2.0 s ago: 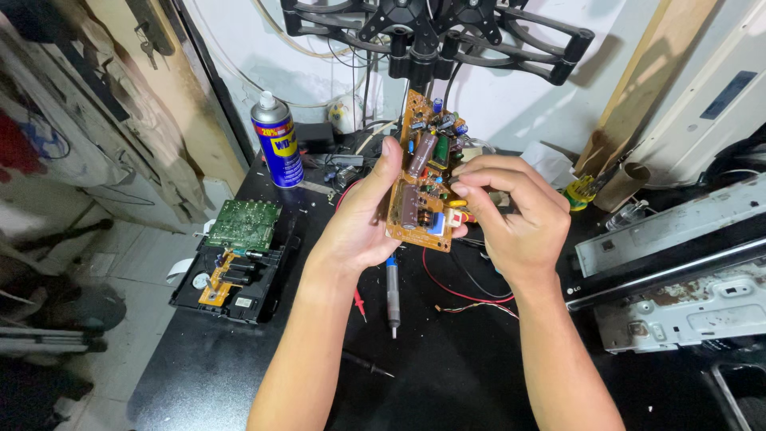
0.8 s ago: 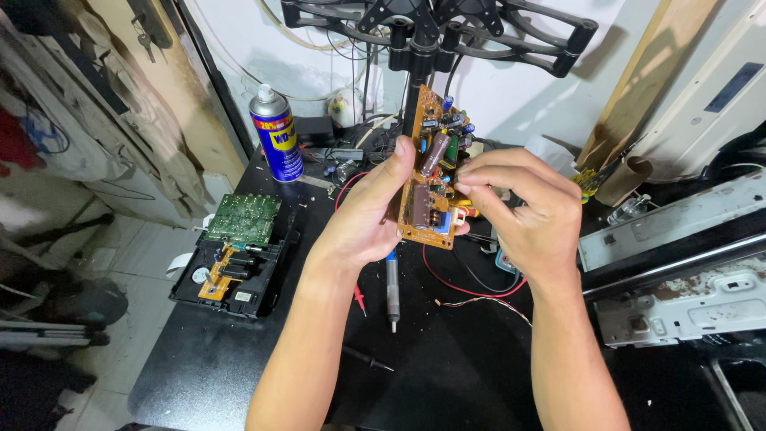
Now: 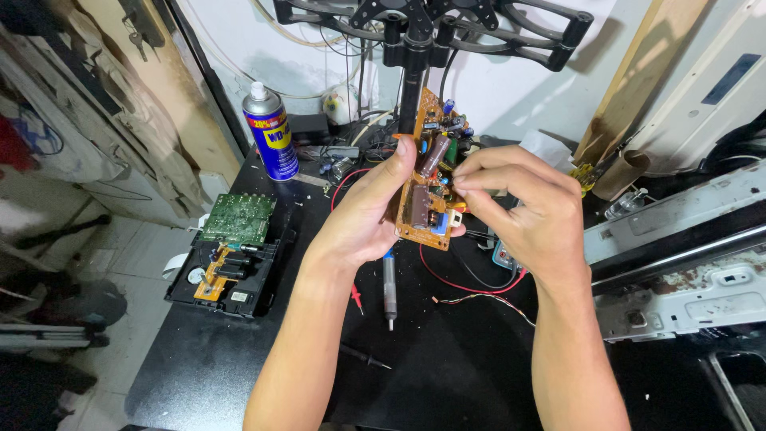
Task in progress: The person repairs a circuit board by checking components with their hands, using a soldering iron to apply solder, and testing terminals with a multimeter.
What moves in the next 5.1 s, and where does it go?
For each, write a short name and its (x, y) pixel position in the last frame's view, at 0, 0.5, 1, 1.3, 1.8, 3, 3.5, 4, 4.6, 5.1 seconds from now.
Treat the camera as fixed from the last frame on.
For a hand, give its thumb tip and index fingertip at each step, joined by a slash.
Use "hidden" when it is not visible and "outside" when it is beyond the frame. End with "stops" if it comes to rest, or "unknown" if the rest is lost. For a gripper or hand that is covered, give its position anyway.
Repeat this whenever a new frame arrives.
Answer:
brown and green circuit board: (432, 169) (420, 175) (424, 183) (425, 184) (425, 182) (417, 176) (415, 175) (410, 173) (409, 176) (411, 184)
left hand: (398, 143)/(453, 152) (389, 134)/(449, 150) (395, 137)/(450, 159) (398, 137)/(453, 163) (397, 136)/(455, 162) (389, 133)/(446, 150) (388, 135)/(443, 151) (379, 132)/(435, 149) (383, 134)/(435, 156) (390, 138)/(435, 162)
right hand: (460, 187)/(467, 178) (456, 192)/(460, 181) (456, 208)/(461, 193) (460, 210)/(464, 194) (463, 198)/(466, 187) (447, 191)/(453, 181) (447, 191)/(449, 179) (448, 192)/(449, 180) (441, 202)/(440, 185) (432, 216)/(431, 202)

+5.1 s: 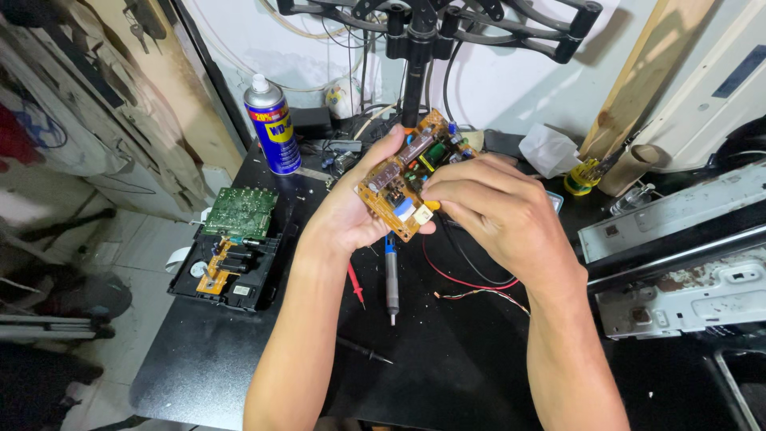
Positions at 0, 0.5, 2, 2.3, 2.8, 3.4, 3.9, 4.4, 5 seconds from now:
left hand: (392, 127)/(438, 152) (389, 123)/(445, 146) (390, 121)/(445, 145) (391, 121)/(445, 145) (389, 121)/(443, 145) (389, 123)/(443, 142) (390, 125)/(437, 141) (387, 125)/(435, 143) (378, 122)/(435, 134)
right hand: (434, 207)/(432, 192) (468, 169)/(466, 160) (456, 181)/(455, 169) (452, 183)/(454, 169) (449, 180)/(455, 168) (450, 180)/(454, 171) (446, 182)/(451, 171) (443, 184)/(448, 172) (462, 172)/(462, 161)

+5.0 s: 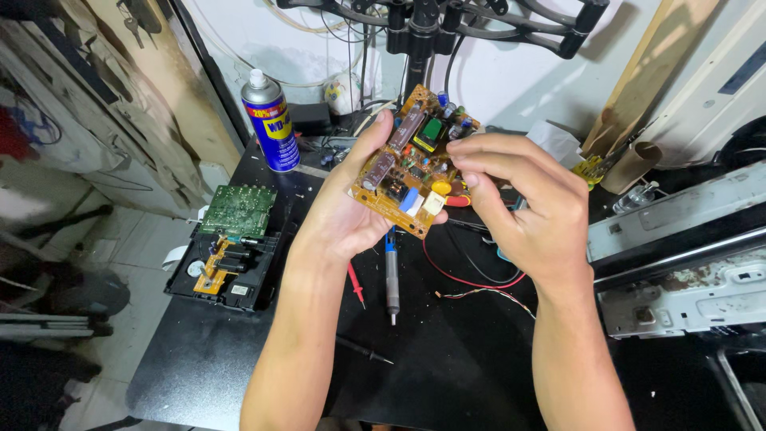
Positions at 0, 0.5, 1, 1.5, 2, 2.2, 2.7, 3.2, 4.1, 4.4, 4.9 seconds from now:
brown and green circuit board: (413, 162) (408, 137) (456, 99) (470, 89) (458, 91) (438, 113) (362, 167) (302, 201) (306, 185) (283, 130) (318, 146)
soldering iron with white handle: hidden hidden hidden hidden hidden hidden hidden hidden (528, 136) (607, 114) (456, 184)
left hand: (378, 117)/(437, 130) (399, 126)/(391, 113) (424, 137)/(414, 104) (427, 134)/(432, 108) (427, 136)/(427, 115) (411, 147)/(410, 130) (343, 196)/(338, 189) (285, 228)/(283, 222) (278, 220)/(283, 210) (254, 159)/(252, 149) (303, 171)/(300, 165)
right hand: (465, 169)/(464, 158) (420, 207)/(442, 129) (464, 169)/(472, 115) (465, 164)/(472, 109) (456, 166)/(457, 122) (433, 179)/(432, 142) (516, 138)/(494, 126) (356, 172)/(355, 168) (547, 163)/(547, 140) (654, 177)/(666, 134) (471, 184)/(493, 176)

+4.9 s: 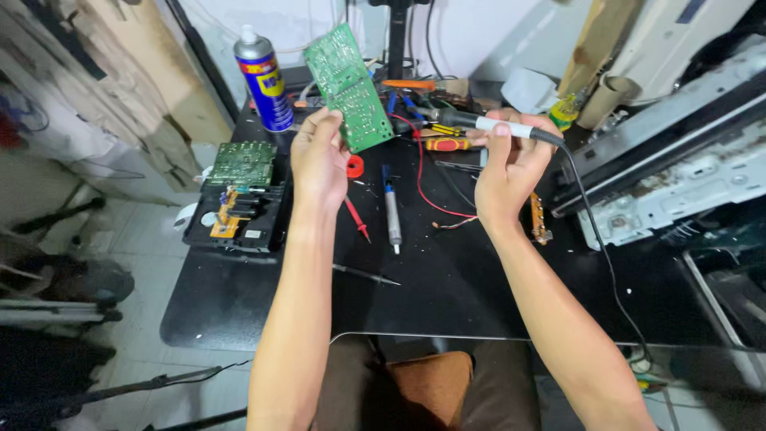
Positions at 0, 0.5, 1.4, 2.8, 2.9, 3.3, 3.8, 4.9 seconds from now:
brown and green circuit board: (348, 89) (373, 112) (363, 120) (363, 123) (366, 124) (407, 136) stops
soldering iron with white handle: (488, 125) (470, 170) (460, 179) (485, 167) (501, 163) (502, 157) (489, 167) (480, 177)
left hand: (334, 114)/(330, 108) (357, 129)/(358, 124) (347, 139)/(348, 135) (347, 142)/(347, 138) (352, 141)/(352, 138) (389, 152)/(388, 149) (396, 154)/(396, 150) (397, 157)/(395, 153)
right hand: (503, 124)/(526, 116) (488, 164)/(501, 151) (477, 174)/(489, 157) (516, 162)/(525, 152) (536, 160)/(545, 153) (542, 159)/(551, 155) (523, 167)/(542, 171) (501, 179)/(524, 183)

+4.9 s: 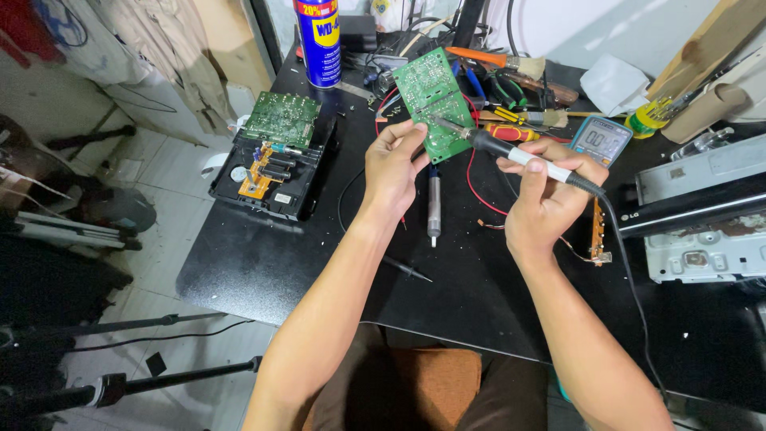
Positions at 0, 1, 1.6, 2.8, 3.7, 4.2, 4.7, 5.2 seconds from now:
brown and green circuit board: (434, 104) (436, 103) (435, 101) (438, 102) (459, 123) (478, 177) (472, 183) (472, 183)
soldering iron with white handle: (512, 154) (506, 159) (511, 157) (507, 159) (557, 146) (576, 139) (579, 139) (567, 141)
left hand: (421, 128)/(418, 124) (421, 126)/(419, 121) (418, 124)/(418, 118) (420, 126)/(419, 119) (437, 139)/(438, 133) (462, 175)/(457, 170) (446, 168)/(431, 178) (400, 156)/(405, 148)
right hand: (536, 158)/(561, 163) (528, 168)/(557, 167) (531, 169)/(559, 172) (528, 173)/(557, 171) (583, 162)/(605, 164) (609, 149)/(626, 151) (614, 143)/(629, 141) (605, 139)/(598, 138)

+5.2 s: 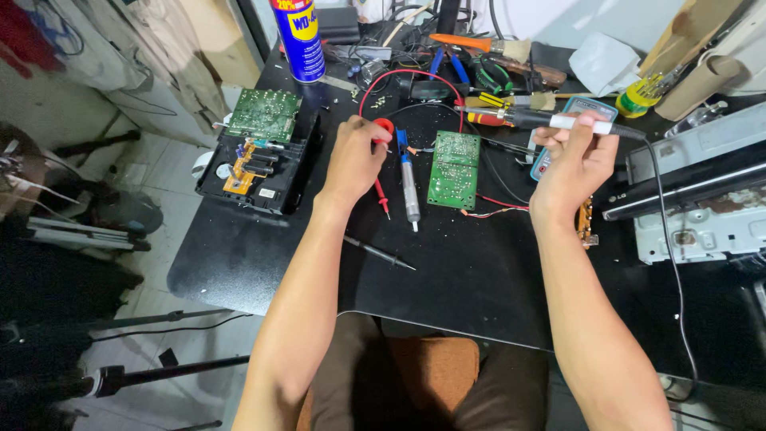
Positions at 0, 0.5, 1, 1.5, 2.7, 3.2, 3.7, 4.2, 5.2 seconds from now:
soldering iron with white handle: (551, 121) (546, 121) (544, 130) (535, 142) (529, 146) (528, 148) (527, 151) stops
thin solder wire: (388, 146) (403, 144) (419, 141) (439, 157) (443, 165) stops
left hand: (383, 145)/(388, 137) (390, 156)/(388, 151) (406, 138)/(408, 133) (429, 160)/(426, 139) (435, 165)/(432, 146) (435, 167)/(432, 147) (437, 167)/(434, 148) (437, 169)/(435, 150) (431, 165)/(431, 146)
right hand: (589, 117)/(583, 116) (583, 118)/(576, 115) (585, 118)/(578, 112) (568, 126)/(566, 116) (562, 129)/(560, 117) (562, 132)/(560, 123) (561, 134)/(560, 128) stops

